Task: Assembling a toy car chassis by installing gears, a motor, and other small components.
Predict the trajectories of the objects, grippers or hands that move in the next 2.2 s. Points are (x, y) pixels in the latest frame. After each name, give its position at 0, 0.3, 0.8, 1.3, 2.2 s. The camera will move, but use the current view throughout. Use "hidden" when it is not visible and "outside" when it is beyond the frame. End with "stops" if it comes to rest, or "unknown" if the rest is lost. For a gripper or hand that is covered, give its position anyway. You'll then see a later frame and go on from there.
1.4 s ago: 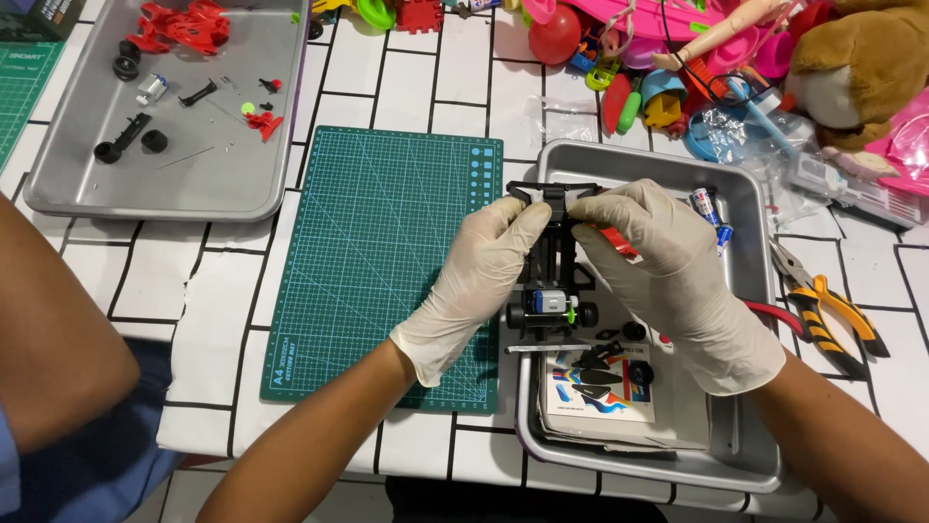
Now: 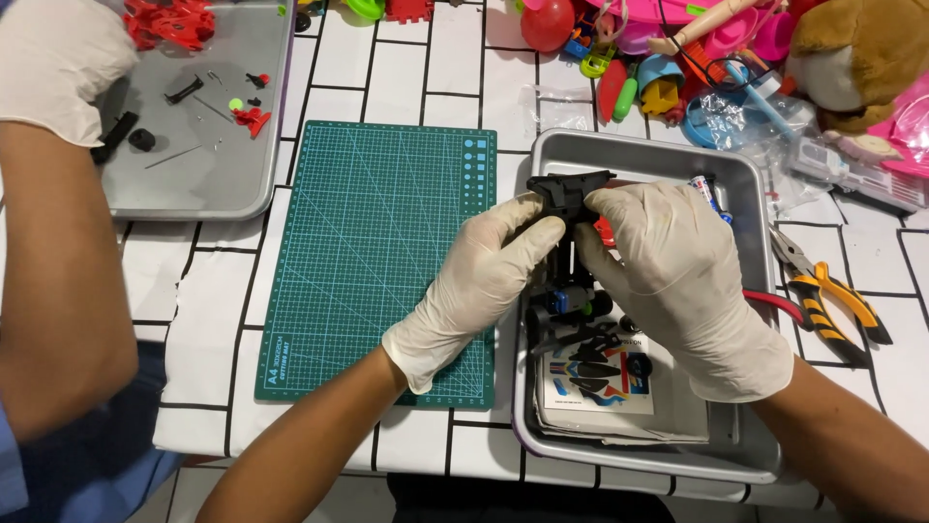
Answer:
black toy car chassis: (568, 261) (554, 258) (566, 275) (560, 264) (545, 260)

